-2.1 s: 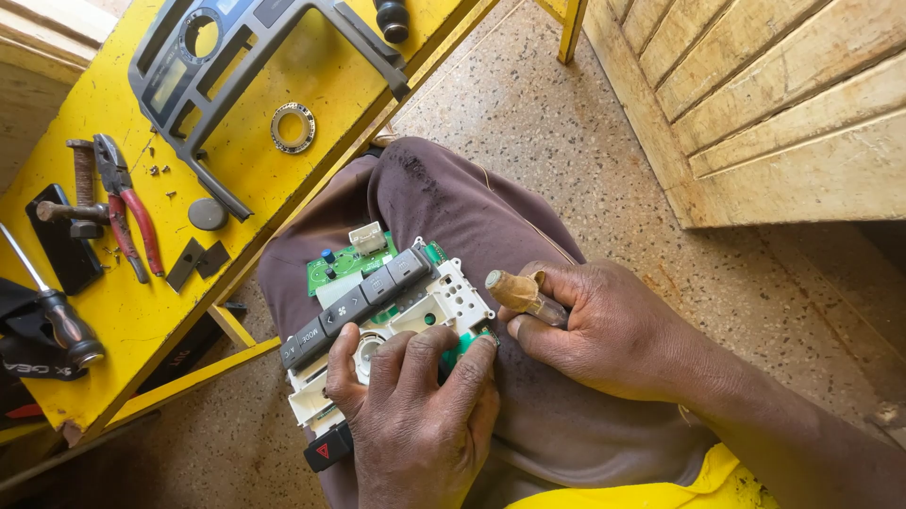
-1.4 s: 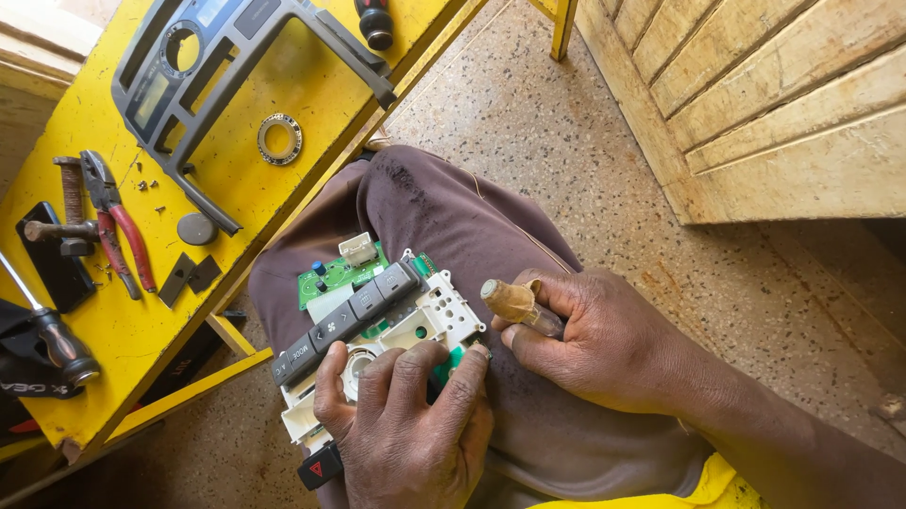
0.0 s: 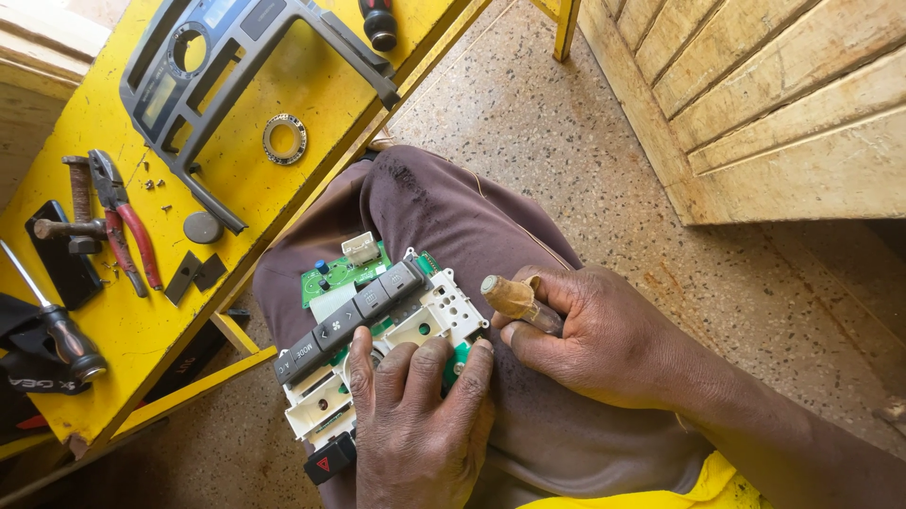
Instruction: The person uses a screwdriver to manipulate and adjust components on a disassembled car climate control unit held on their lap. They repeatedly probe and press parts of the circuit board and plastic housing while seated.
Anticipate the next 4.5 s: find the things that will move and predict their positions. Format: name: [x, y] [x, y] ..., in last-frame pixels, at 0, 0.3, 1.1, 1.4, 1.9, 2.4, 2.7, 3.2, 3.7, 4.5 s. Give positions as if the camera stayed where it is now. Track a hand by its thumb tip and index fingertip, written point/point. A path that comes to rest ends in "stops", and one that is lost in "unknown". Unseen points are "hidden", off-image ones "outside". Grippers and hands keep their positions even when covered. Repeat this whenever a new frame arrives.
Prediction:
climate control unit with green circuit board and white housing: [379, 353] [377, 354] [380, 354] [382, 354] [379, 339] [396, 336] [402, 337] [390, 340] [385, 340] [394, 339]
screwdriver with tape-wrapped handle: [520, 303] [516, 303] [524, 293] [527, 289] [528, 255] [509, 227] [481, 239] [487, 229] [488, 228] [493, 226]
left hand: [483, 380]/[481, 347] [483, 374]/[479, 349] [476, 368]/[462, 349] [483, 375]/[469, 364] [376, 321]/[351, 288] [419, 293]/[414, 253] [418, 309]/[401, 267] [357, 290]/[353, 243] [333, 288]/[348, 241] [410, 289]/[404, 252]
right hand: [508, 331]/[528, 336] [508, 330]/[521, 336] [515, 321]/[505, 329] [517, 319]/[510, 327] [503, 295]/[495, 299] [484, 259]/[479, 265] [459, 273]/[448, 272] [466, 262]/[456, 265] [465, 261]/[457, 265] [472, 259]/[464, 263]

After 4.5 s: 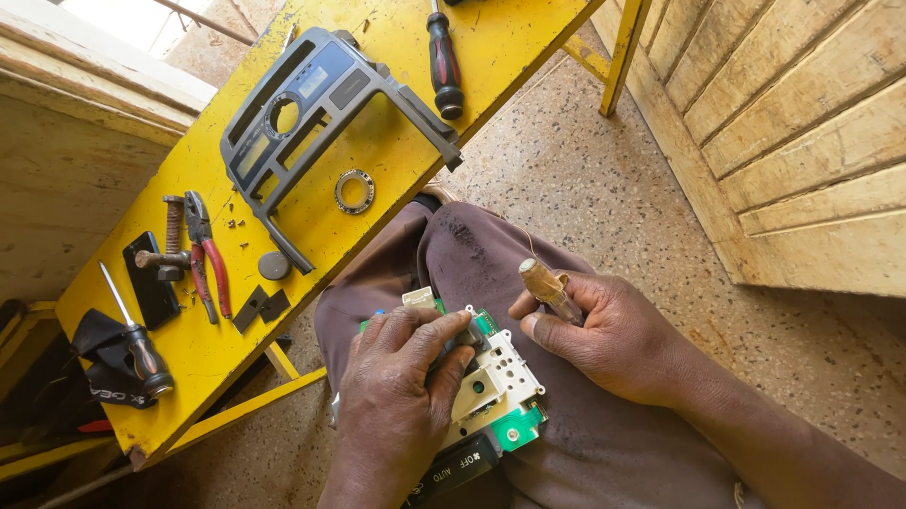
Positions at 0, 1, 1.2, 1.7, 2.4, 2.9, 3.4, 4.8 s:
climate control unit with green circuit board and white housing: [453, 396] [465, 395] [467, 395] [465, 408] [437, 440] [441, 437] stops
screwdriver with tape-wrapped handle: [549, 290] [509, 314] [507, 310] [516, 334] [495, 378] stops
left hand: [470, 348]/[467, 312] [464, 374]/[455, 334] [465, 372]/[456, 334] [468, 396]/[455, 348] [432, 404]/[413, 396] [426, 403]/[417, 392] [430, 403]/[431, 380] [429, 411]/[443, 397]
right hand: [527, 320]/[518, 323] [496, 337]/[516, 351] [496, 335]/[488, 344] [499, 361]/[548, 379] [456, 423]/[440, 422] [461, 420]/[442, 416] stops

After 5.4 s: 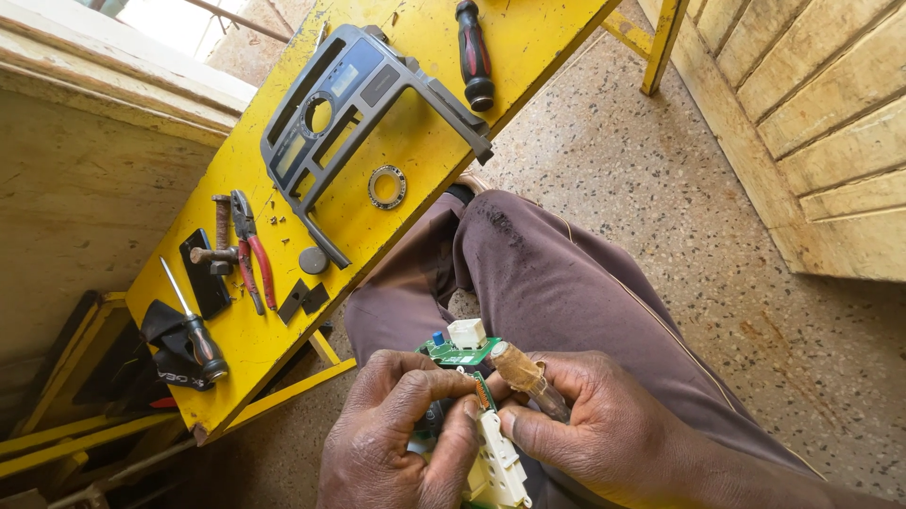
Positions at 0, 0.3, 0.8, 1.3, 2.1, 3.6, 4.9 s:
left hand: [469, 398]/[476, 389] [468, 397]/[476, 386] [461, 404]/[464, 398] [469, 393]/[459, 396] [459, 393]/[466, 380] [462, 394]/[464, 381] [448, 402]/[453, 398]
right hand: [495, 416]/[479, 419] [495, 416]/[474, 416] [494, 421]/[474, 419] [493, 417]/[474, 413] [492, 412]/[472, 416] [488, 413]/[471, 413] [499, 403]/[478, 398]

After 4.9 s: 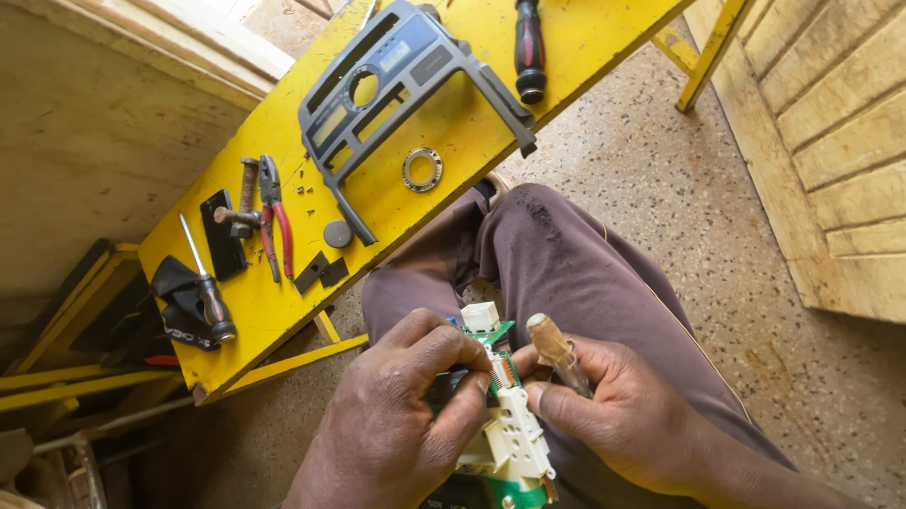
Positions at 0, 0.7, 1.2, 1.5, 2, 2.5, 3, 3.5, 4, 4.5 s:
left hand: [479, 381]/[485, 378] [469, 380]/[477, 375] [469, 381]/[478, 379] [472, 386]/[482, 379] [491, 392]/[501, 372] [492, 401]/[501, 385] [492, 410]/[498, 380] [497, 393]/[495, 369] [494, 397]/[509, 357] [495, 380]/[507, 360]
right hand: [523, 391]/[502, 383] [528, 381]/[505, 365] [523, 384]/[500, 370] [525, 385]/[505, 375] [527, 390]/[503, 379] [527, 391]/[508, 386] [525, 390]/[504, 387] [523, 387]/[507, 386] [529, 384]/[506, 378] [524, 377]/[507, 370]

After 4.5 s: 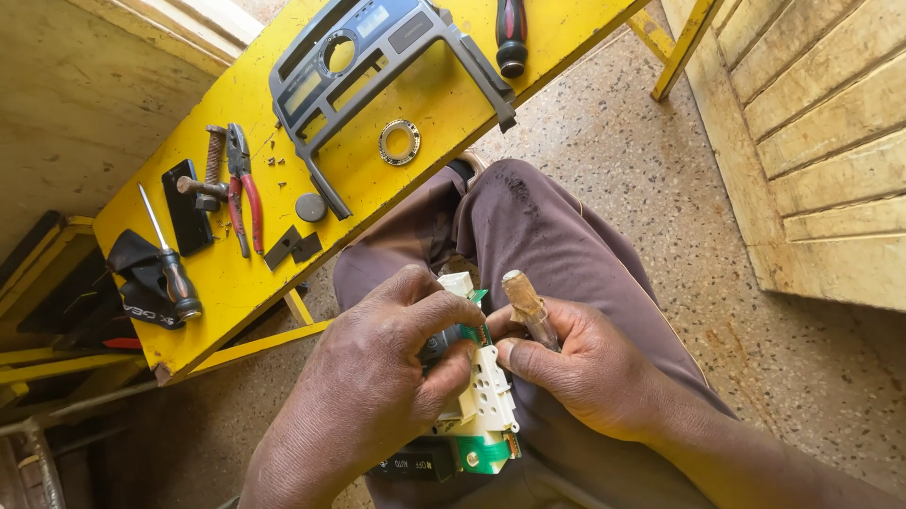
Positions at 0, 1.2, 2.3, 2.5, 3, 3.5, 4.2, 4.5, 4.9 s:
climate control unit with green circuit board and white housing: [467, 387] [448, 385] [444, 392] [440, 401] [485, 411] [455, 488] outside outside outside
screwdriver with tape-wrapped handle: [529, 308] [557, 414] [562, 414] [593, 370] [652, 315] [617, 393] outside outside hidden
left hand: [468, 346]/[481, 327] [473, 354]/[474, 296] [459, 368]/[458, 302] [445, 362]/[429, 288] [474, 442]/[411, 385] [428, 482]/[427, 460] outside/[418, 484] outside/[422, 494] outside/[429, 498]
right hand: [497, 347]/[481, 341] [511, 454]/[493, 426] [512, 459]/[488, 440] [548, 415]/[529, 393] [604, 354]/[559, 339] outside/[481, 454] outside/[477, 488] outside/[485, 495] outside

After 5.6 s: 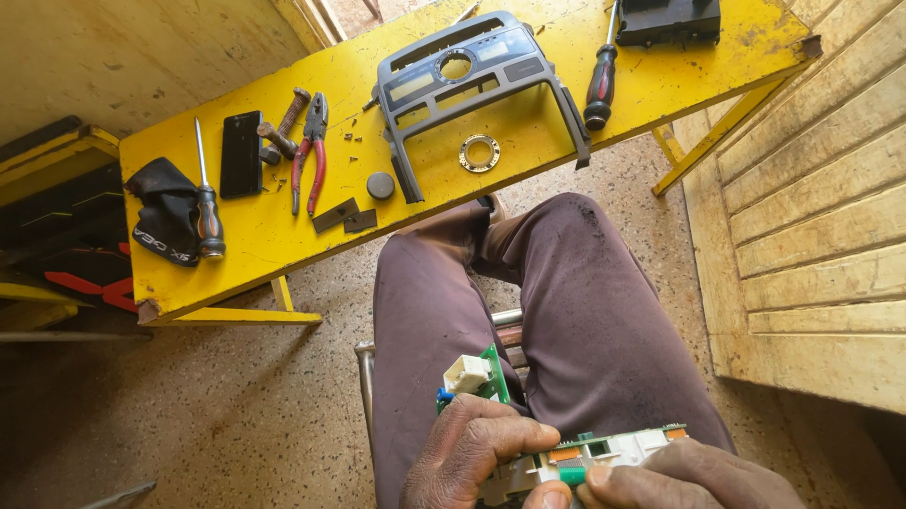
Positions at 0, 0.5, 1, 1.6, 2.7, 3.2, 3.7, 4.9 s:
climate control unit with green circuit board and white housing: [569, 465] [572, 466] [568, 464] [570, 464] [585, 480] stops
left hand: [560, 473]/[555, 436] [561, 480]/[555, 439] [549, 468]/[554, 440] [563, 482]/[550, 446] [585, 463]/[564, 471] [577, 472]/[553, 473] [578, 474]/[551, 477] [584, 486]/[553, 477]
right hand: [568, 452]/[596, 468] [578, 464]/[575, 463] [569, 463]/[582, 463] [587, 507]/[575, 461] [652, 457]/[648, 407] [634, 482]/[627, 414] [632, 498]/[625, 405] [633, 497]/[628, 409]

